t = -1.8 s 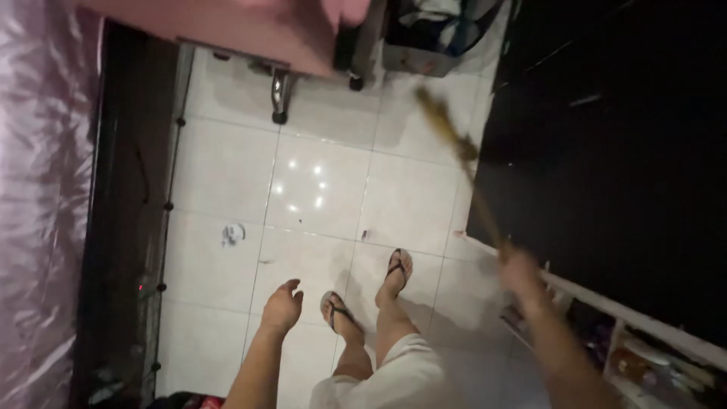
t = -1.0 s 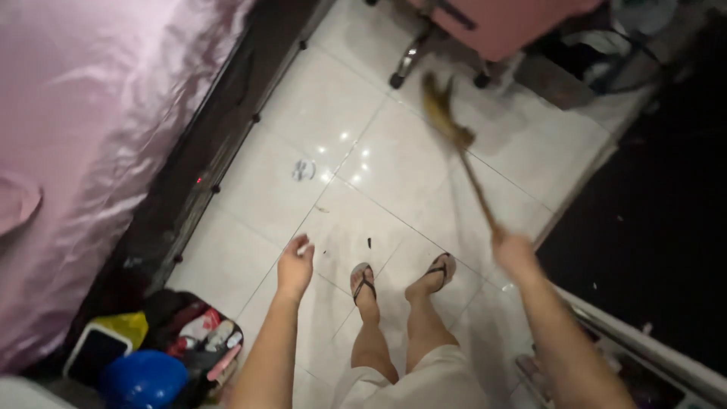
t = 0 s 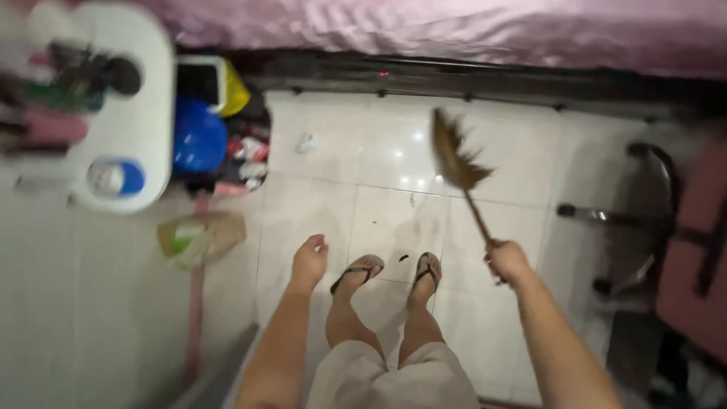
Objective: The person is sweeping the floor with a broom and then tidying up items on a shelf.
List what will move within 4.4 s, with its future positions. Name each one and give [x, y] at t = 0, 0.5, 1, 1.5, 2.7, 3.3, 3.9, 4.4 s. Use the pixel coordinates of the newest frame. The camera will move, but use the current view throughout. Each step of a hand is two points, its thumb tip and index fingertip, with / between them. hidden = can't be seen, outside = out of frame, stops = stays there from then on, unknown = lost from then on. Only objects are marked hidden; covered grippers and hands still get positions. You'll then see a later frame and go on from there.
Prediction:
straw broom with wooden handle: [467, 191] [397, 163] [359, 181] [358, 186] [344, 196] [316, 194] [342, 218] [272, 150]
crumpled white cloth: [195, 247] [195, 247] [195, 247] [198, 244] [175, 246] [129, 165] [210, 250] [150, 198]
left hand: [325, 243]/[321, 235] [246, 293]/[242, 289] [192, 273]/[182, 273] [196, 260]/[184, 249] [160, 259]/[157, 257] [132, 175]/[113, 160] [205, 257]/[208, 245] [145, 206]/[133, 187]
right hand: [491, 246]/[487, 252] [428, 262]/[434, 249] [372, 283]/[380, 273] [372, 287]/[384, 276] [350, 296]/[361, 285] [325, 301]/[333, 289] [346, 313]/[351, 304] [306, 248]/[320, 227]

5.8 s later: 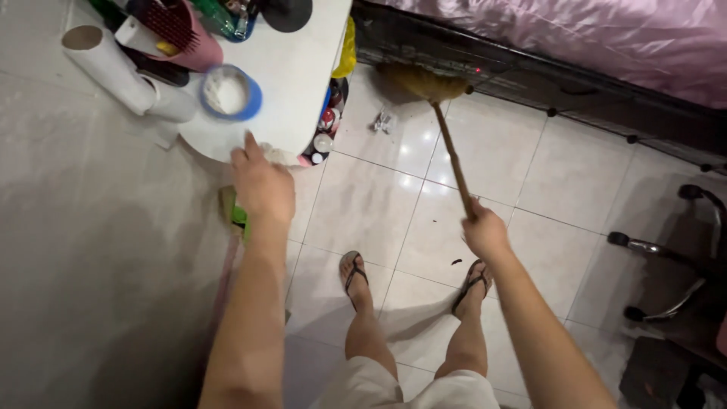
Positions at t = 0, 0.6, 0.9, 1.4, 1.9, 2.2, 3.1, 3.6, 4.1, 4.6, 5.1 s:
straw broom with wooden handle: [442, 123] [432, 117] [414, 186] [487, 168] [553, 213] [549, 224] [622, 262] [631, 222] [679, 243] [593, 213] [698, 243]
crumpled white cloth: [278, 157] [366, 267] [371, 271] [451, 287] [457, 279] [454, 286] [463, 284] [576, 183] [602, 129] [603, 124] [593, 125]
black wire grid fence: [554, 101] [554, 101] [554, 101] [554, 101] [554, 101] [554, 101] [554, 101] [554, 101] [554, 101] [563, 112] [566, 114]
left hand: [276, 166]/[249, 135] [357, 276]/[361, 259] [365, 274]/[360, 261] [446, 297]/[435, 285] [459, 288]/[449, 275] [451, 291]/[443, 277] [464, 295]/[457, 282] [576, 183]/[568, 176] [610, 115]/[596, 110] [618, 102]/[602, 101] [604, 102]/[595, 98]
right hand: [465, 221]/[471, 198] [453, 195]/[450, 188] [481, 240]/[469, 234] [532, 234]/[524, 222] [584, 280]/[573, 284] [603, 356]/[587, 336] [638, 387]/[625, 377] [696, 355]/[677, 338] [673, 362]/[668, 355] [623, 342]/[616, 333] [676, 305]/[667, 305]

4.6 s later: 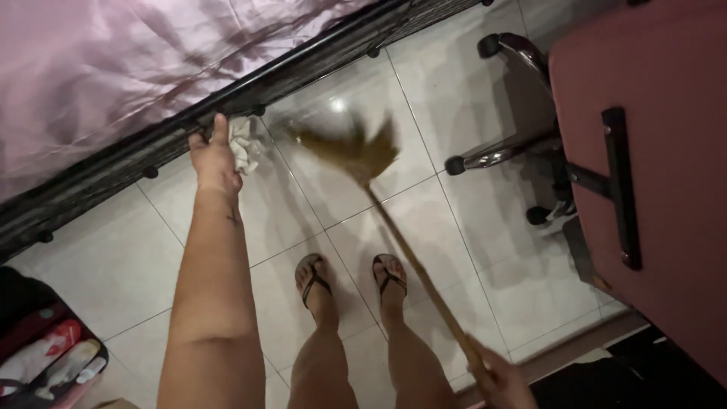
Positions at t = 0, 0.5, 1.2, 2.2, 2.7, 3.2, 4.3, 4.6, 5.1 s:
straw broom with wooden handle: [375, 199] [495, 159] [263, 235] [119, 301] [111, 342] [253, 270] [437, 117] [483, 79] [524, 261]
crumpled white cloth: [244, 144] [235, 155] [236, 162] [248, 205] [263, 155] [227, 242] [319, 306] [300, 316] [288, 345]
black wire grid fence: [256, 106] [253, 112] [254, 114] [251, 133] [247, 112] [256, 108] stops
left hand: [219, 114]/[211, 120] [206, 128]/[196, 129] [208, 132]/[203, 134] [229, 181]/[204, 169] [230, 134]/[225, 120] [206, 222]/[212, 206] [299, 276]/[305, 265] [282, 288]/[288, 278] [277, 320]/[284, 309]
right hand: [473, 364]/[472, 342] [508, 271]/[505, 267] [374, 325]/[380, 325] [253, 351]/[250, 344] [256, 381]/[250, 371] [432, 384]/[408, 355] [508, 166]/[511, 155] [479, 160]/[478, 153] outside

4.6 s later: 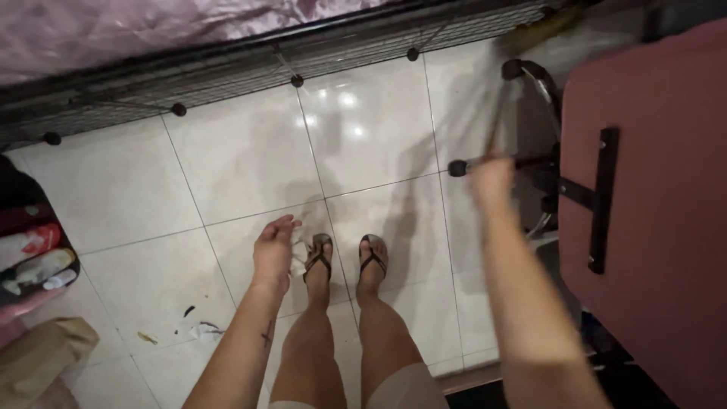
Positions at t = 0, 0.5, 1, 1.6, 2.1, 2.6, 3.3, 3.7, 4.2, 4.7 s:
straw broom with wooden handle: [502, 91] [502, 253] [353, 331] [341, 278] [186, 331] [86, 395] [44, 261] [28, 299] [55, 393] outside
crumpled white cloth: [299, 252] [287, 268] [245, 397] outside outside outside [103, 363] [123, 381] outside outside
brown paper bag with green dustpan set: [45, 356] [45, 356] [45, 356] [45, 356] [45, 356] [45, 356] [43, 366] [64, 372] outside outside
left hand: [289, 223]/[295, 217] [284, 242]/[290, 237] [231, 373]/[237, 364] outside outside outside [65, 372]/[78, 363] [85, 403]/[95, 392] outside outside
right hand: [482, 162]/[483, 156] outside outside [391, 352]/[385, 332] [292, 407]/outside outside [155, 372]/[165, 341] [120, 368]/[139, 341] outside outside

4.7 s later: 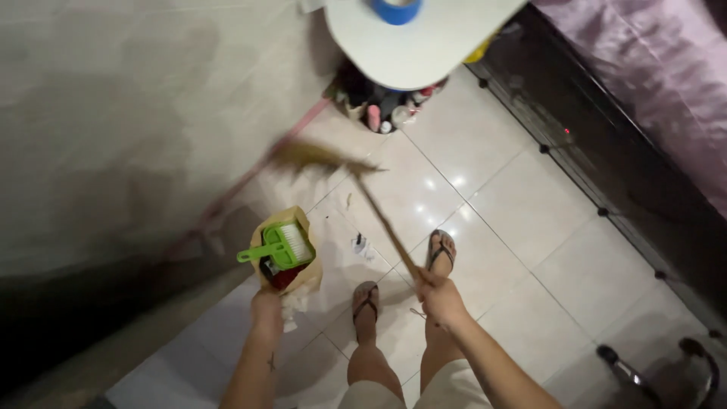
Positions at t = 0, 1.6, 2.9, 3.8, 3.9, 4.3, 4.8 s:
straw broom with wooden handle: [361, 185] [498, 181] [490, 258] [530, 263] [494, 272] [361, 313] [274, 328]
crumpled white cloth: [294, 304] [349, 193] [264, 325] [297, 387] [301, 394] outside outside
brown paper bag with green dustpan set: [285, 251] [340, 130] stops
gray door: [114, 335] [114, 335] [114, 335] [132, 392] outside outside outside
left hand: [270, 285]/[279, 285] [334, 178]/[335, 177] [251, 319]/[244, 306] [204, 404]/[176, 389] outside outside outside
right hand: [419, 277]/[414, 269] [569, 297]/[566, 285] [516, 341]/[508, 332] [562, 315]/[564, 328] [520, 312]/[528, 328] [442, 374]/[436, 381] [352, 359]/[350, 361]

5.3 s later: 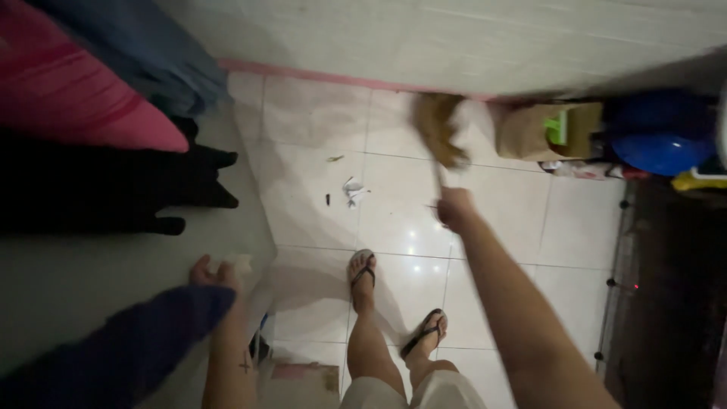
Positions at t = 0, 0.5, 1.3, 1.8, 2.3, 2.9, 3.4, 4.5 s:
straw broom with wooden handle: [441, 165] [293, 142] [362, 144] [407, 217] [441, 258] [465, 261] [548, 312] [385, 366]
crumpled white cloth: [240, 268] [231, 269] [258, 305] [276, 329] [360, 273] [439, 248] [381, 267] [381, 369]
gray door: [114, 267] [88, 299] [90, 276] [194, 288] [311, 249] [521, 229] [658, 223] [658, 223]
left hand: [224, 263]/[212, 256] [221, 268]/[203, 258] [204, 302]/[187, 299] [254, 314]/[236, 316] [350, 251]/[327, 251] [443, 220]/[406, 201] [376, 246]/[356, 234] [366, 368]/[349, 370]
right hand: [444, 208]/[446, 207] [345, 218]/[348, 207] [421, 226]/[420, 218] [467, 301]/[465, 289] [491, 334]/[487, 323] [474, 336]/[467, 328] [540, 372]/[533, 370] [485, 363]/[493, 368]

